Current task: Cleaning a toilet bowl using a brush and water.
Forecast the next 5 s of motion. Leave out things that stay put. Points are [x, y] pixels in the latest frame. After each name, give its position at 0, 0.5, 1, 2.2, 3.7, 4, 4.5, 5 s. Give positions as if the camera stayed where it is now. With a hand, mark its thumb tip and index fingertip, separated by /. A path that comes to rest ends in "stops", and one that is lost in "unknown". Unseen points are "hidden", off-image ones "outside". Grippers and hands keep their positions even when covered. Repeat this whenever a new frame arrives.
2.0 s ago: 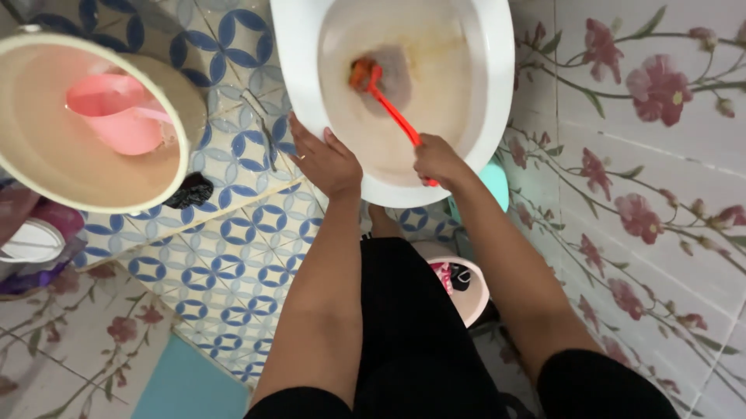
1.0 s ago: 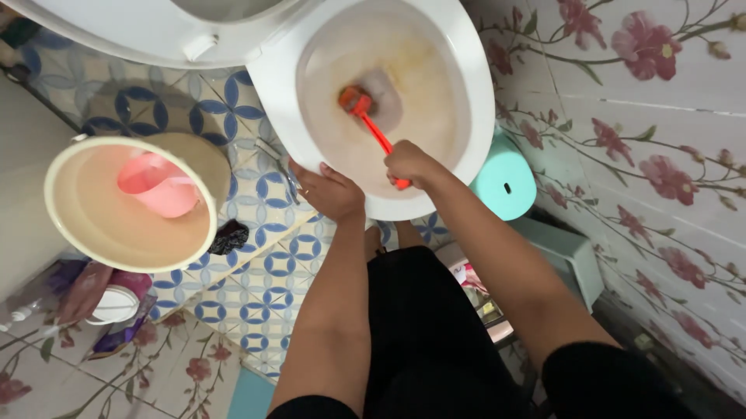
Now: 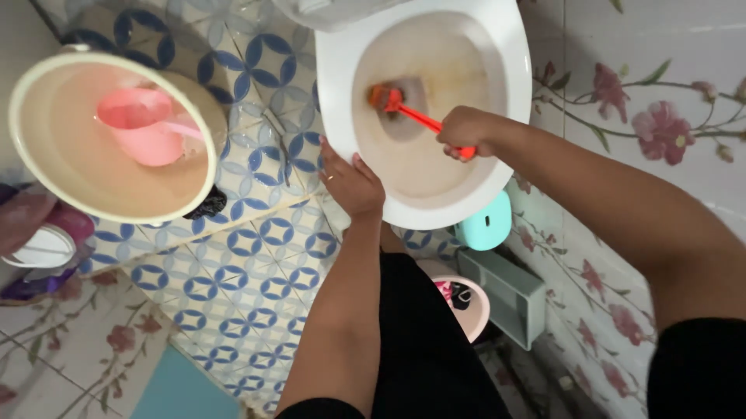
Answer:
red toilet brush: [420, 118] [419, 115] [412, 128] [416, 122] [432, 141] [423, 169] [431, 178] [415, 170]
right hand: [438, 141]/[442, 143] [443, 139]/[444, 142] [434, 149]/[436, 151] [435, 159]/[437, 156] [456, 177]/[454, 146] [463, 218]/[461, 185] [474, 228]/[467, 191] [453, 220]/[450, 183]

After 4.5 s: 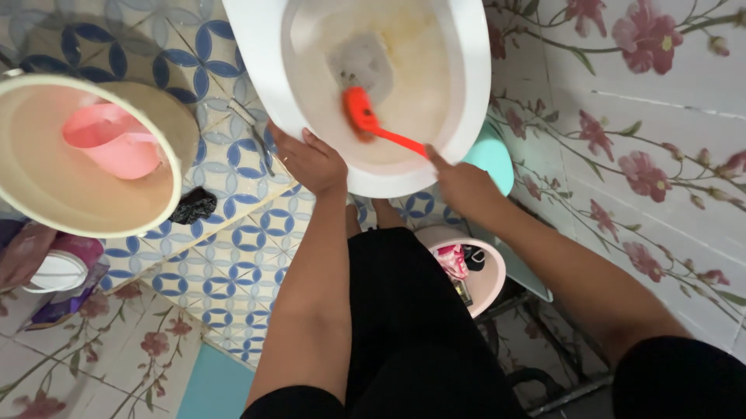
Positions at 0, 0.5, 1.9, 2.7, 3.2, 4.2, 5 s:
red toilet brush: [390, 136] [370, 130] [428, 100] [428, 115] [411, 143] [361, 119] [421, 143]
right hand: [444, 182]/[432, 144] [419, 177]/[410, 139] [489, 142]/[458, 108] [486, 171]/[458, 134] [460, 178]/[453, 149] [406, 163]/[401, 131] [469, 189]/[453, 151]

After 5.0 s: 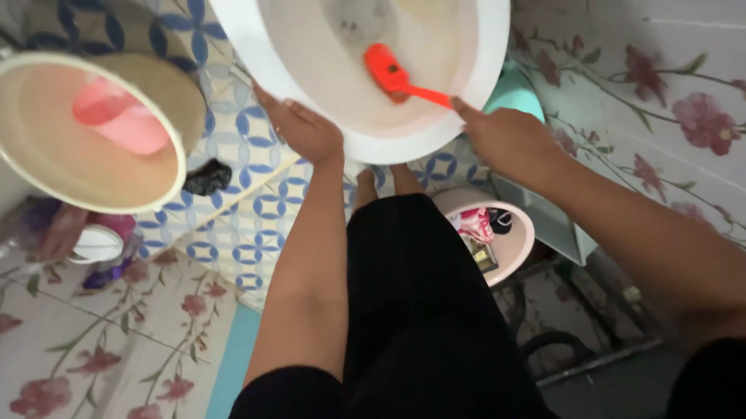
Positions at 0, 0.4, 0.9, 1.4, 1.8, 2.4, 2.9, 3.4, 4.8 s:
red toilet brush: [420, 92] [417, 91] [408, 107] [432, 44] [412, 110] outside [414, 23] [404, 31] [438, 57]
right hand: [475, 140]/[457, 98] [474, 130]/[461, 94] [487, 134]/[449, 105] [519, 95]/[474, 50] [482, 134]/[458, 102] [478, 34]/[464, 3] [462, 15]/[450, 7] [446, 18]/[442, 9] [511, 59]/[492, 40]

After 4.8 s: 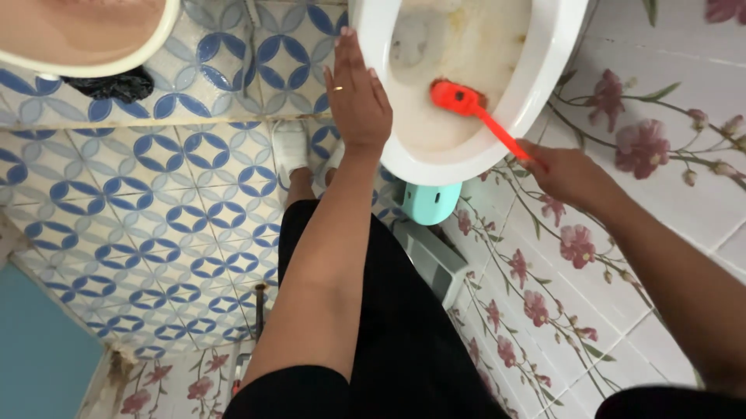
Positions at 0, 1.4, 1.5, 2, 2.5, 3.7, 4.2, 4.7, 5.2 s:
red toilet brush: [488, 121] [574, 34] [519, 18] [517, 75] [540, 28] [484, 39] [486, 37] [478, 68] [471, 95]
left hand: [370, 71]/[354, 33] [371, 69]/[355, 31] [371, 64]/[354, 27] [377, 65]/[360, 27] [372, 65]/[356, 29] [374, 66]/[353, 31] [375, 66]/[353, 30] [376, 69]/[355, 33] [415, 41]/[398, 3]
right hand: [544, 158]/[532, 136] [566, 64]/[570, 66] [567, 59]/[555, 53] [554, 119]/[542, 110] [553, 36]/[551, 35] [524, 50]/[510, 40] [529, 51]/[508, 37] unknown

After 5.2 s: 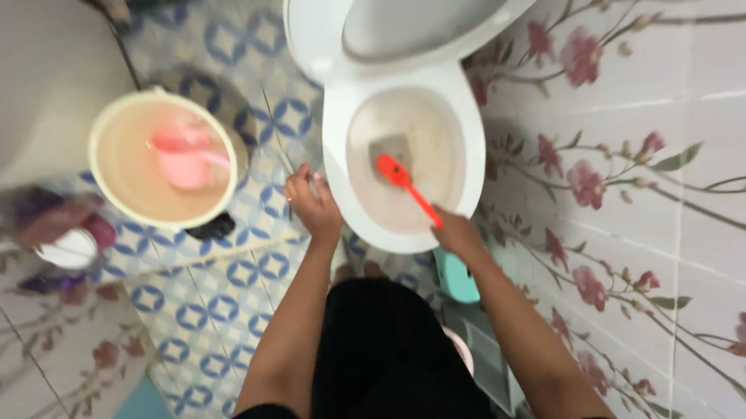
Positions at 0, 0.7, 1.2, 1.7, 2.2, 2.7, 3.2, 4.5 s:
red toilet brush: [414, 193] [421, 192] [418, 179] [421, 194] [419, 191] [431, 198] [458, 197] [460, 204]
left hand: [319, 173]/[303, 159] outside unknown
right hand: [433, 227]/[433, 201] [428, 212]/[433, 198] [420, 205]/[426, 188] [421, 227]/[434, 205] [422, 225]/[434, 203] [441, 230]/[449, 207] [472, 226]/[475, 207] [475, 230]/[478, 216]

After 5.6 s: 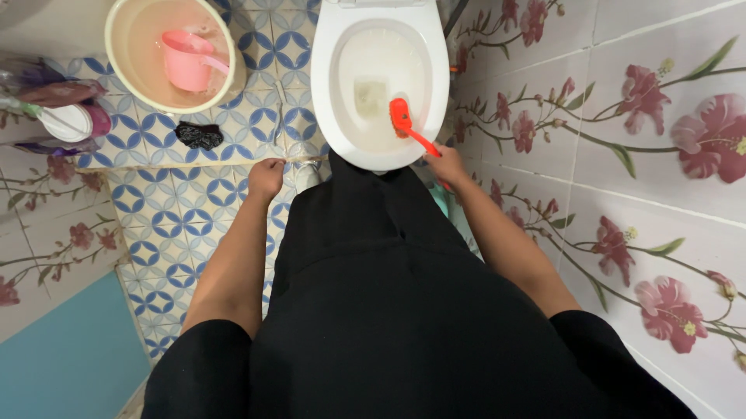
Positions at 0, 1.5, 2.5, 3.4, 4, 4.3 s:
red toilet brush: [415, 135] [379, 120] [386, 102] [385, 119] [395, 127] [401, 132]
pink water dipper: [189, 61] [189, 61] [204, 12] [271, 12] [370, 54] [366, 47]
left hand: [281, 161]/[284, 160] [247, 117]/[250, 115] [244, 41]/[243, 48] [246, 50]/[245, 59] [367, 76]/[351, 89] [355, 82]/[349, 73]
right hand: [423, 154]/[431, 142] [389, 147]/[399, 134] [383, 139]/[397, 131] [384, 158]/[394, 149] [391, 157]/[400, 147] [395, 156]/[405, 146]

